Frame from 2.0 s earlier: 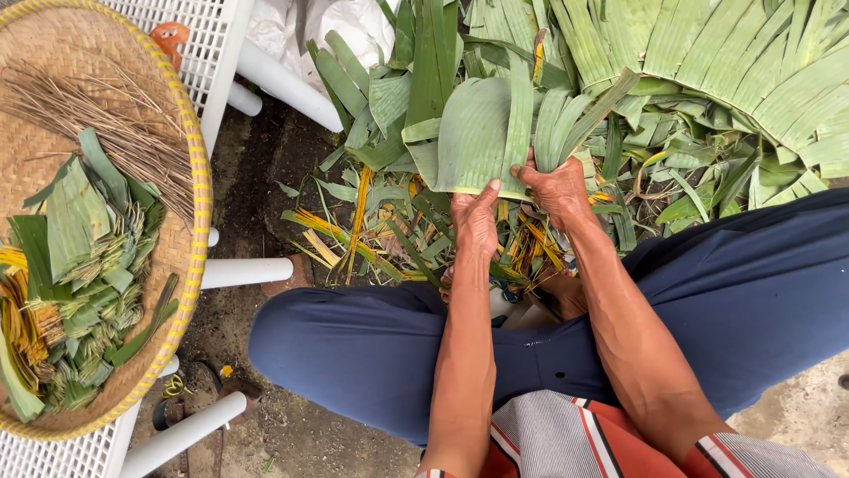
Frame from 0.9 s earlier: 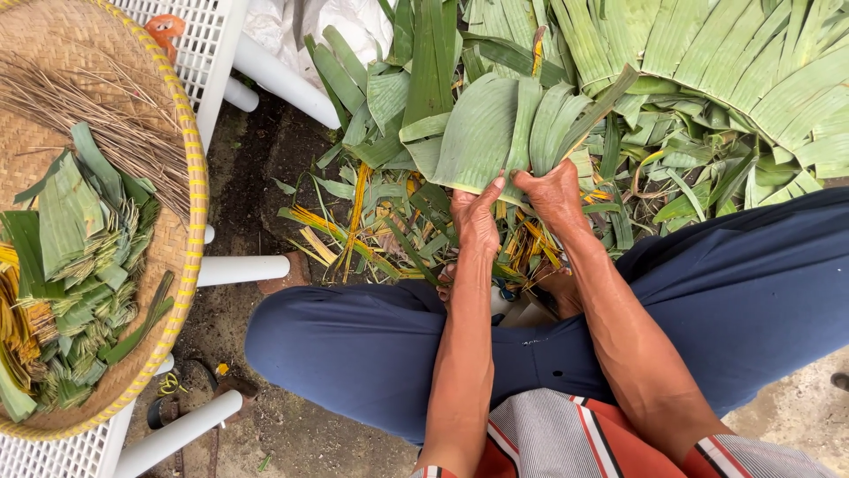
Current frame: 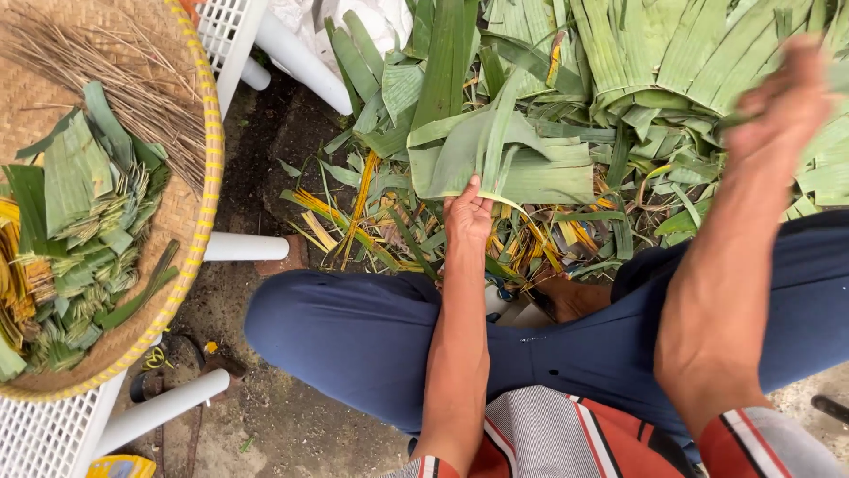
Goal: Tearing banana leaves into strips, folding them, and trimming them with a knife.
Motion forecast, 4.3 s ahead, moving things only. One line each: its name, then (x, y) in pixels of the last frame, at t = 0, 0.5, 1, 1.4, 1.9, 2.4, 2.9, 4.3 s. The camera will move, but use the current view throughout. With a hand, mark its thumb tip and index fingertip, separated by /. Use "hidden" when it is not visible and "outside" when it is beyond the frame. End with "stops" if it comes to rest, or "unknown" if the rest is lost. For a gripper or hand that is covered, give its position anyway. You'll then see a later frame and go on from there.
wide green banana leaf piece: (471, 150) (466, 160) (476, 157) (475, 170) (473, 161) (477, 162) (476, 162) (488, 164)
bunch of banana leaf strips: (816, 73) (543, 129) (553, 134) (613, 112) (566, 134) (568, 144) (575, 127) (559, 158)
left hand: (473, 182)/(461, 176) (477, 179)/(478, 185) (477, 180)/(500, 190) (458, 191)/(478, 187) (476, 173)/(498, 183) (508, 172)/(503, 186) (492, 174)/(508, 184) (518, 175)/(529, 180)
right hand: (808, 36)/(792, 38) (501, 164)/(512, 163) (512, 159)/(526, 164) (574, 114)/(562, 124) (531, 144)/(527, 147) (551, 146)/(529, 155) (529, 142)/(517, 154) (525, 203)/(532, 214)

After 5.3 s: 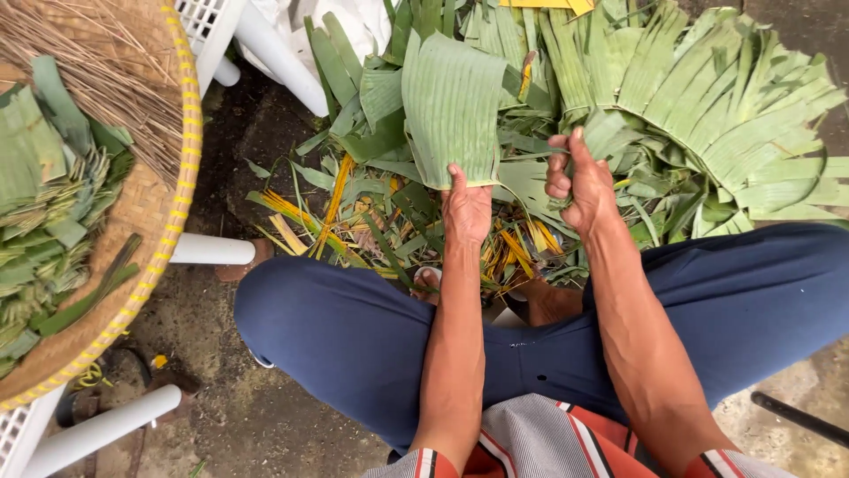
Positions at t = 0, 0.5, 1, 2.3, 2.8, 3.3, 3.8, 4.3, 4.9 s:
wide green banana leaf piece: (454, 113) (448, 111) (490, 116) (503, 126) (516, 118) (471, 139) (488, 140) (499, 137) (482, 154)
bunch of banana leaf strips: (601, 135) (534, 151) (584, 114) (584, 118) (653, 82) (683, 107) (573, 119) (603, 112) (600, 113)
left hand: (448, 161)/(457, 148) (446, 161)/(458, 171) (480, 162)/(482, 147) (499, 176)/(493, 167) (493, 162)/(498, 150) (465, 169)/(481, 150) (463, 164)/(490, 161) (477, 161)/(503, 166) (478, 177)/(482, 173)
right hand: (578, 130)/(554, 141) (500, 152)/(485, 166) (526, 142)/(530, 140) (539, 155)/(540, 152) (619, 81)/(611, 85) (618, 112)/(616, 110) (525, 147)/(535, 157) (563, 128)/(567, 135) (578, 115)/(582, 115)

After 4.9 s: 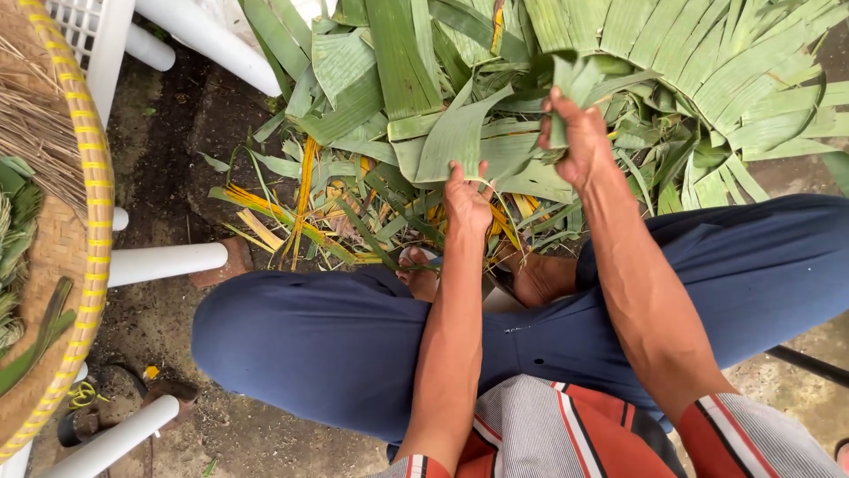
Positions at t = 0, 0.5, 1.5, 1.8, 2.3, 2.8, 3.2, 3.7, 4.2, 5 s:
wide green banana leaf piece: (455, 137) (453, 144) (477, 98) (484, 107) (486, 107) (486, 107) (490, 103) (447, 102) (454, 122) (454, 128)
bunch of banana leaf strips: (577, 86) (534, 111) (578, 113) (567, 106) (568, 108) (564, 113) (709, 31) (796, 65) (565, 103) (531, 130)
left hand: (454, 163)/(458, 157) (454, 163)/(468, 159) (465, 143)/(464, 139) (472, 145)/(467, 140) (475, 149)/(468, 138) (477, 148)/(470, 141) (467, 155)/(475, 133) (438, 147)/(451, 126) (434, 145)/(461, 146) (428, 147)/(458, 149)
right hand: (553, 90)/(558, 89) (498, 134)/(497, 159) (520, 134)/(524, 139) (517, 143)/(526, 140) (521, 144)/(529, 138) (516, 146)/(531, 136) (695, 11)/(714, 10) (735, 53)/(726, 47) (518, 111)/(516, 122) (491, 139)/(497, 154)

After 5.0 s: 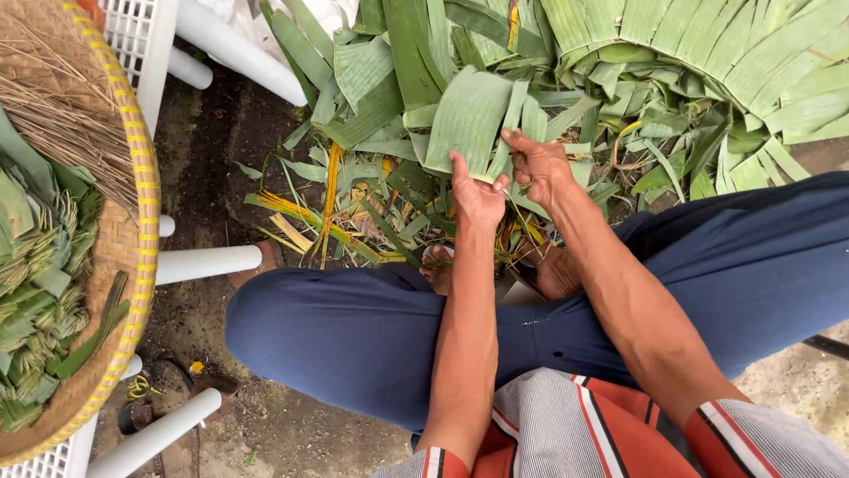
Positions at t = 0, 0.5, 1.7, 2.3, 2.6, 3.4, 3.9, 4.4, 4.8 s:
wide green banana leaf piece: (468, 123) (472, 132) (458, 125) (482, 116) (505, 103) (501, 101) (496, 100) (459, 93) (455, 117)
bunch of banana leaf strips: (547, 122) (621, 75) (547, 138) (553, 105) (575, 86) (572, 84) (569, 85) (555, 98) (544, 108)
left hand: (443, 143)/(473, 144) (459, 158)/(478, 155) (447, 153)/(468, 160) (478, 141)/(489, 143) (487, 143)/(493, 141) (490, 147)/(489, 139) (490, 146)/(489, 135) (449, 147)/(457, 140) (451, 153)/(458, 148)
right hand: (505, 133)/(512, 147) (589, 80)/(579, 77) (500, 145)/(497, 167) (511, 134)/(518, 144) (529, 130)/(538, 126) (525, 131)/(534, 120) (525, 121)/(535, 116) unknown

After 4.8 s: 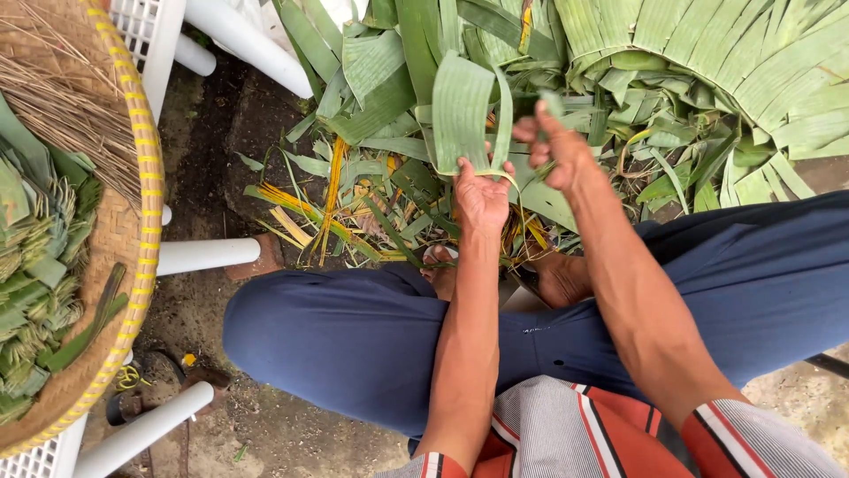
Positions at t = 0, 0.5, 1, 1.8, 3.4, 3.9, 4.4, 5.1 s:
wide green banana leaf piece: (460, 113) (475, 106) (467, 119) (491, 109) (474, 84) (477, 108) (495, 110) (483, 123)
bunch of banana leaf strips: (552, 106) (575, 82) (563, 101) (555, 94) hidden (536, 109) (573, 79) (563, 105)
left hand: (455, 150)/(463, 145) (461, 145)/(475, 149) (455, 150)/(468, 158) (487, 142)/(489, 139) (466, 145)/(475, 142) (476, 147)/(482, 155) (488, 143)/(502, 162) (479, 158)/(487, 161)
right hand: (539, 111)/(532, 124) (531, 95)/(541, 108) (530, 112)/(535, 113) (507, 135)/(518, 141) unknown

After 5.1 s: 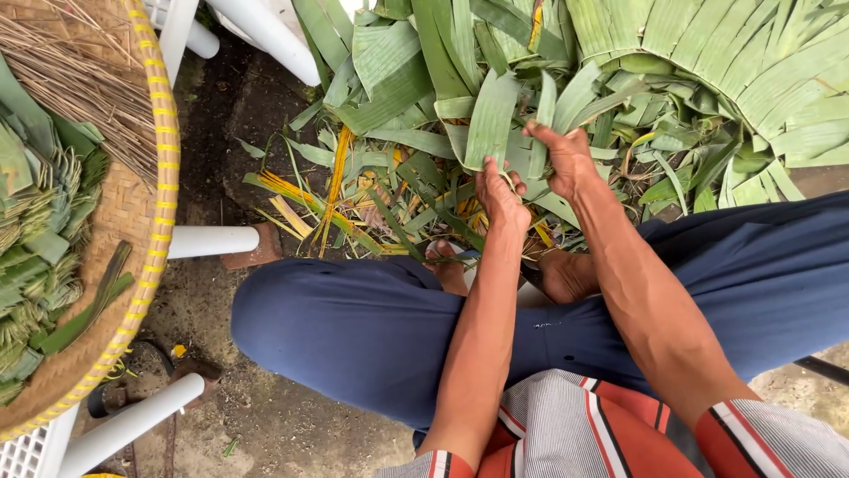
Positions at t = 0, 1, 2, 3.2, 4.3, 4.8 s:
wide green banana leaf piece: (491, 119) (509, 111) (495, 72) (521, 92) (522, 96) (525, 106)
bunch of banana leaf strips: (573, 104) (560, 122) (561, 100) (583, 89) (579, 87) (587, 72)
left hand: (485, 154)/(492, 159) (506, 142)/(510, 150) (488, 143)/(505, 149) (508, 138)/(483, 116) (509, 143)/(489, 121) (515, 142)/(503, 122)
right hand: (529, 124)/(532, 130) (519, 157)/(529, 178) (526, 159)/(541, 165) (534, 123)/(547, 118) (534, 127)/(548, 111) (549, 91)/(560, 98)

